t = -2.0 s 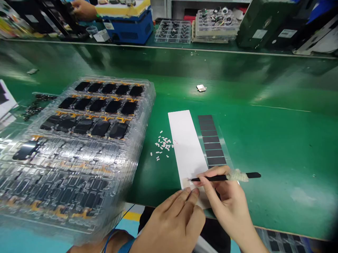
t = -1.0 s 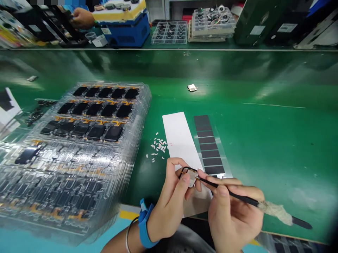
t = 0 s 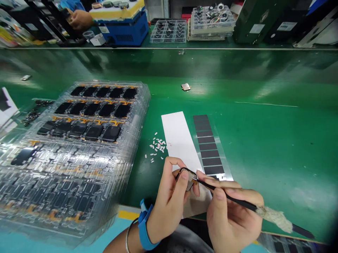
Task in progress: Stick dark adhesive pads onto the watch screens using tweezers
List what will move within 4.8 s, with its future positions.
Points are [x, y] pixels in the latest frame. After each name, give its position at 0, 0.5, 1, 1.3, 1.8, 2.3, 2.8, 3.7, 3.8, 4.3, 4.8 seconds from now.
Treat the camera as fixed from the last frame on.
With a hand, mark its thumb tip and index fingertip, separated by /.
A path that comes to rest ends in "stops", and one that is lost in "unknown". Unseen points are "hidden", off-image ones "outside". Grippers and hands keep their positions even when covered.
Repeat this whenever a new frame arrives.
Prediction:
black tweezers with taped grip: [247, 205] [264, 204] [274, 182] [275, 181] [280, 179] [290, 223] [276, 218] [275, 223] [273, 224] [281, 222] [275, 229]
black watch screen with orange flex cable: [187, 178] [185, 179] [212, 189] [213, 191] [208, 188] [202, 182] stops
left hand: [186, 168]/[185, 172] [195, 173]/[184, 174] [213, 191]/[219, 190] [215, 193]/[219, 191] [213, 189]/[216, 190] [202, 181]/[215, 161] [205, 183]/[212, 157] [204, 184]/[213, 159] [204, 184]/[213, 159] [205, 183]/[215, 161] [203, 182]/[213, 159]
right hand: [219, 188]/[228, 194] [237, 188]/[249, 193] [241, 179]/[247, 179] [245, 178]/[250, 177] [253, 178]/[261, 178] [240, 200]/[268, 211] [230, 197]/[254, 203] [228, 197]/[249, 206] [225, 197]/[246, 206] [235, 197]/[258, 208] [229, 199]/[246, 212]

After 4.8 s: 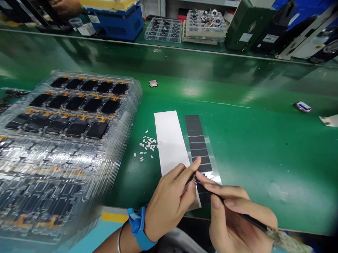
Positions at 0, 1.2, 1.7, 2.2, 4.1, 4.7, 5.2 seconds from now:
black tweezers with taped grip: [252, 221] hidden hidden [219, 98] [218, 139] [181, 184] [181, 184]
black watch screen with orange flex cable: hidden outside outside outside [132, 208] [162, 170] [166, 171]

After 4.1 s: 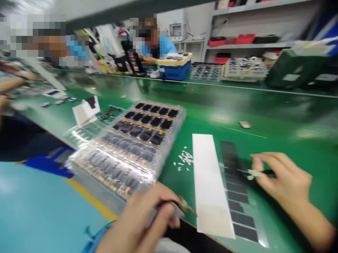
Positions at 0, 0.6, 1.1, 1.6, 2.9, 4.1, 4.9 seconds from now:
black tweezers with taped grip: [259, 173] [218, 203] [217, 204] hidden [231, 185] [235, 173] [282, 230]
black watch screen with orange flex cable: [173, 207] [195, 187] [198, 189] [199, 192] [201, 186] [201, 185] hidden
left hand: [168, 191]/[176, 198] [206, 181]/[207, 185] [208, 185]/[209, 191] [207, 192]/[209, 192] [204, 179]/[205, 184] [204, 178]/[203, 185] [216, 248]/[219, 252]
right hand: [255, 160]/[254, 161] [217, 185]/[210, 181] [218, 184]/[209, 184] unknown

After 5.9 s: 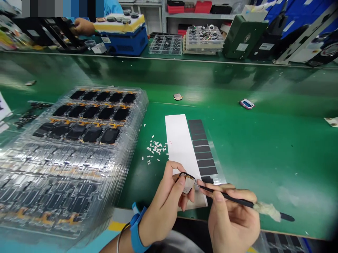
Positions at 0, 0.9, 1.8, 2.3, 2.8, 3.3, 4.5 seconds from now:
black tweezers with taped grip: [244, 202] [239, 201] [238, 204] [260, 206] [256, 181] [256, 180] [278, 222]
black watch screen with orange flex cable: [186, 182] [186, 182] [183, 182] [182, 183] [203, 186] [205, 186] [201, 180]
left hand: [183, 173]/[185, 177] [183, 175]/[187, 180] [185, 175]/[182, 180] [188, 177]/[180, 180] [206, 187]/[210, 187] [207, 188]/[211, 188] [202, 182]/[212, 162]
right hand: [218, 191]/[229, 195] [212, 188]/[222, 193] [211, 190]/[221, 194] [231, 190]/[244, 195] [230, 180]/[233, 179] [229, 180]/[233, 178] [232, 197]/[253, 205]

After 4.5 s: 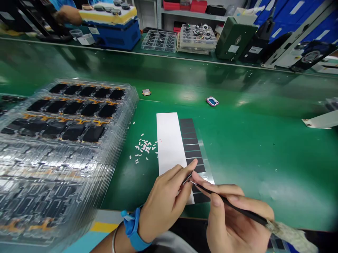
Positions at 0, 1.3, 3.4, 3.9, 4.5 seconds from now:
black tweezers with taped grip: [252, 216] [239, 212] [229, 121] [189, 196] [183, 191]
black watch screen with orange flex cable: [14, 126] [14, 126] outside [156, 178] [155, 173]
left hand: [188, 180]/[199, 160] [187, 180]/[194, 157] outside/[5, 114] [161, 179]/[164, 182] [161, 170]/[161, 175]
right hand: [214, 193]/[232, 201] [204, 190]/[217, 196] [215, 126]/[223, 123] [170, 179]/[166, 175] [173, 171]/[165, 169]

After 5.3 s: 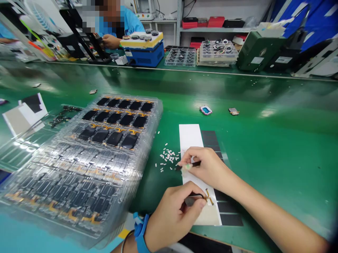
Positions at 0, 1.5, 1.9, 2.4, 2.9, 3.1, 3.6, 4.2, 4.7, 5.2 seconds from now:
black tweezers with taped grip: [194, 164] [213, 184] [213, 187] [212, 188] [263, 189] [255, 203] [253, 212] [246, 210] [262, 207] [247, 205]
black watch screen with orange flex cable: [194, 200] [182, 186] [183, 187] [183, 187] [194, 205] hidden hidden hidden hidden hidden
long white backing sheet with beige patches: [195, 174] [195, 174] [195, 174] [195, 174] [195, 174] [195, 174] [196, 165] stops
left hand: [202, 199]/[204, 205] [184, 185]/[184, 187] [185, 185]/[185, 185] [185, 182]/[184, 186] [194, 204]/[201, 204] [196, 232]/[203, 240] [200, 235]/[202, 235] [201, 234]/[201, 236] [202, 228]/[203, 231] [206, 235]/[206, 232]
right hand: [187, 166]/[184, 168] [190, 183]/[190, 190] [191, 183]/[189, 189] [189, 183]/[187, 189] [248, 183]/[230, 196] [226, 202]/[224, 202] [222, 206]/[218, 204] [222, 206]/[219, 203] [234, 203]/[237, 201] [222, 204]/[224, 206]

